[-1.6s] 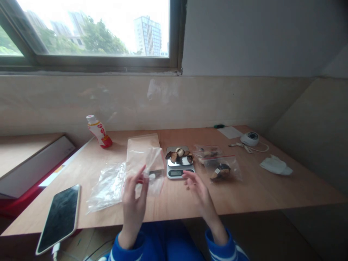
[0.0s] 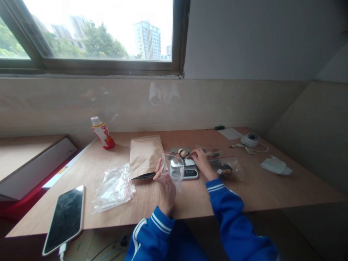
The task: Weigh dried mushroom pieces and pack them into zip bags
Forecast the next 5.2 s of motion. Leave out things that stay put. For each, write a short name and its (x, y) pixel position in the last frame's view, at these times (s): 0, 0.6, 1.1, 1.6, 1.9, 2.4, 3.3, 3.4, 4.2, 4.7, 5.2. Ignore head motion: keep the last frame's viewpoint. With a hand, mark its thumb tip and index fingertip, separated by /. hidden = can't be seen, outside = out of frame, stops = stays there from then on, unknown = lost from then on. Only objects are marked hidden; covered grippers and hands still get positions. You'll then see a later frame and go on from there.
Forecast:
clear zip bag: (173, 171) (172, 172) (169, 173) (170, 173) (171, 173) (170, 173) (172, 174) (172, 175) (170, 173) (181, 174) (182, 188)
round pale mushroom piece: (183, 153) (183, 153) (183, 153) (183, 153) (183, 153) (183, 153) (183, 153) (183, 153) (168, 173) (179, 180) (182, 199)
brown dried mushroom piece: (190, 155) (172, 162) hidden hidden hidden hidden hidden hidden hidden hidden hidden
dark and tan mushroom pieces: hidden hidden (179, 156) (185, 159) (186, 147) (166, 163) (166, 168) (166, 169) hidden hidden hidden
dark dried mushroom piece: hidden hidden hidden hidden hidden hidden (187, 155) (175, 163) hidden hidden hidden
left hand: (166, 174)/(161, 168) (166, 176)/(161, 168) (162, 177)/(159, 167) (164, 177)/(160, 173) (164, 177)/(159, 172) (164, 176)/(159, 171) (165, 178)/(161, 171) (164, 177)/(160, 170) (163, 176)/(158, 172) (170, 181)/(165, 169) (164, 181)/(168, 181)
right hand: (192, 154)/(191, 155) (179, 151)/(169, 148) (175, 162)/(174, 158) (185, 159)/(183, 160) (192, 151)/(190, 152) (171, 165)/(166, 157) (191, 162)/(189, 158) (187, 155)/(184, 150) (189, 162)/(188, 146) (194, 175)/(194, 165) (202, 178)/(195, 175)

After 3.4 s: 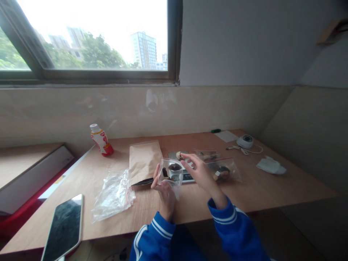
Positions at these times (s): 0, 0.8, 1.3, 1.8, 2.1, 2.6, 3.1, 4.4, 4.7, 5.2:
clear zip bag: (171, 178) (170, 177) (180, 177) (182, 192) (182, 190) (182, 198) (189, 207) (187, 203) (186, 196) (185, 204)
round pale mushroom piece: (179, 155) (168, 175) (178, 181) (182, 198) (185, 201) (185, 210) (195, 220) (192, 213) (191, 205) (187, 214)
left hand: (164, 181)/(160, 174) (163, 180)/(158, 176) (170, 184)/(164, 173) (165, 184)/(169, 185) (165, 186)/(170, 184) (158, 192)/(163, 189) (162, 192)/(164, 189) (164, 193)/(165, 192) (162, 191)/(163, 188) (165, 194)/(166, 195)
right hand: (186, 158)/(183, 154) (188, 165)/(187, 149) (193, 178)/(193, 168) (201, 180)/(194, 178) (202, 181)/(195, 179) (207, 179)/(195, 181) (212, 181)/(205, 181) (217, 187)/(211, 185) (213, 184)/(209, 181) (206, 187)/(202, 185)

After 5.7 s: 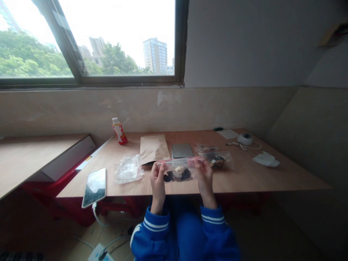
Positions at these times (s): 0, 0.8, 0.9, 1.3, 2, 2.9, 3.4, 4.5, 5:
clear zip bag: (179, 170) (182, 174) (183, 173) (182, 175) (181, 176) (179, 173) (210, 165) (217, 158) (217, 158)
round pale mushroom piece: (178, 171) (182, 175) (182, 175) (181, 174) hidden hidden (209, 166) (214, 157) (214, 157)
left hand: (164, 163)/(166, 165) (173, 166)/(172, 166) (174, 167)/(174, 165) (175, 167)/(175, 166) (177, 169)/(177, 169) (178, 167)/(178, 166) (173, 158)/(177, 158) (153, 146)/(155, 143) (157, 154)/(159, 149)
right hand: (195, 159)/(193, 160) (194, 163)/(193, 164) (194, 163)/(191, 163) (188, 165)/(188, 165) (183, 168)/(182, 168) (179, 165)/(178, 166) (218, 153)/(216, 155) (158, 164)/(154, 165) (156, 157)/(150, 156)

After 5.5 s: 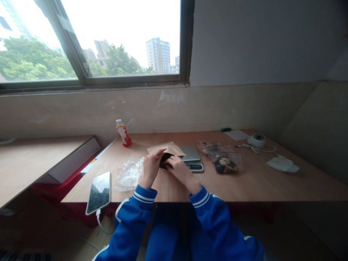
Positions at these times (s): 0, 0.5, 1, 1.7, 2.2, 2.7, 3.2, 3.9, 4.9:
brown dried mushroom slices: hidden hidden (195, 154) (188, 152) stops
dark-edged mushroom slices: hidden hidden hidden hidden hidden hidden (167, 155) (194, 152) (195, 156)
left hand: (162, 153)/(166, 149) (163, 154)/(165, 150) (157, 148)/(159, 145) (159, 151)/(161, 146) (160, 156)/(163, 151) (160, 154)/(163, 150) (162, 149)/(165, 145) (159, 144)/(162, 142) (159, 146)/(161, 143)
right hand: (168, 165)/(162, 165) (168, 169)/(167, 165) (192, 154)/(192, 149) (173, 163)/(166, 161) unknown

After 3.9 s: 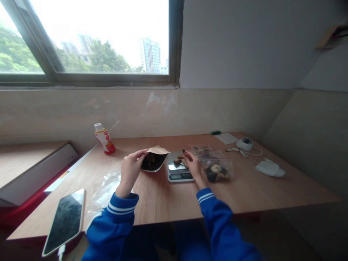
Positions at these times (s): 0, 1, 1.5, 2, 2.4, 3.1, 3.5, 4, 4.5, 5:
tan dried mushroom piece: hidden hidden hidden hidden hidden (190, 155) (185, 157) (182, 156) stops
left hand: (146, 153)/(148, 150) (145, 156)/(148, 152) (148, 161)/(151, 155) (146, 169)/(149, 162) (145, 166)/(148, 160) stops
right hand: (184, 155)/(185, 152) (186, 152)/(182, 148) (160, 175)/(148, 176) (145, 170)/(137, 166) (154, 174)/(145, 174) (189, 158)/(190, 155) (186, 158)/(185, 157) (185, 152)/(184, 150) (180, 151)/(178, 148) (161, 184)/(148, 183)

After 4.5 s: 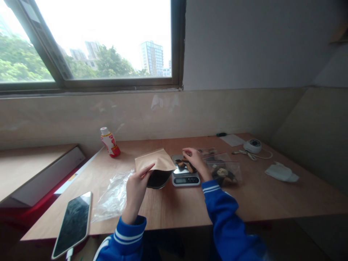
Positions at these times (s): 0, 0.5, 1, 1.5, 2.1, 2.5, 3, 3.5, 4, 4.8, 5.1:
clear zip bag: hidden hidden hidden (123, 189) (168, 173) (176, 190) (166, 179) (167, 186) (174, 184) (171, 193) (172, 194)
brown dried mushroom slices: (182, 165) (182, 165) (182, 165) (182, 165) (182, 165) (182, 165) (182, 165) (182, 165) (182, 165) (183, 164) (185, 156)
dark-edged mushroom slices: (190, 168) (190, 168) (190, 168) (190, 168) (190, 168) (190, 168) (191, 167) (193, 166) (193, 156) (171, 198) (172, 198)
left hand: (151, 172)/(153, 165) (151, 170)/(153, 164) (148, 169)/(151, 164) (132, 192)/(133, 191) (175, 192)/(179, 179) (168, 191)/(168, 183) (159, 186)/(158, 179) (160, 187)/(159, 186) (167, 185)/(167, 183) (164, 188)/(161, 183) (164, 188)/(161, 184)
right hand: (184, 154)/(182, 151) (166, 190)/(152, 189) (149, 196)/(141, 188) (166, 214)/(159, 209) (179, 181)/(176, 179) (178, 187)/(182, 189) (188, 167)/(190, 162) (192, 166)/(191, 163) (192, 161)/(192, 155) (180, 169)/(180, 165) (182, 160)/(183, 156)

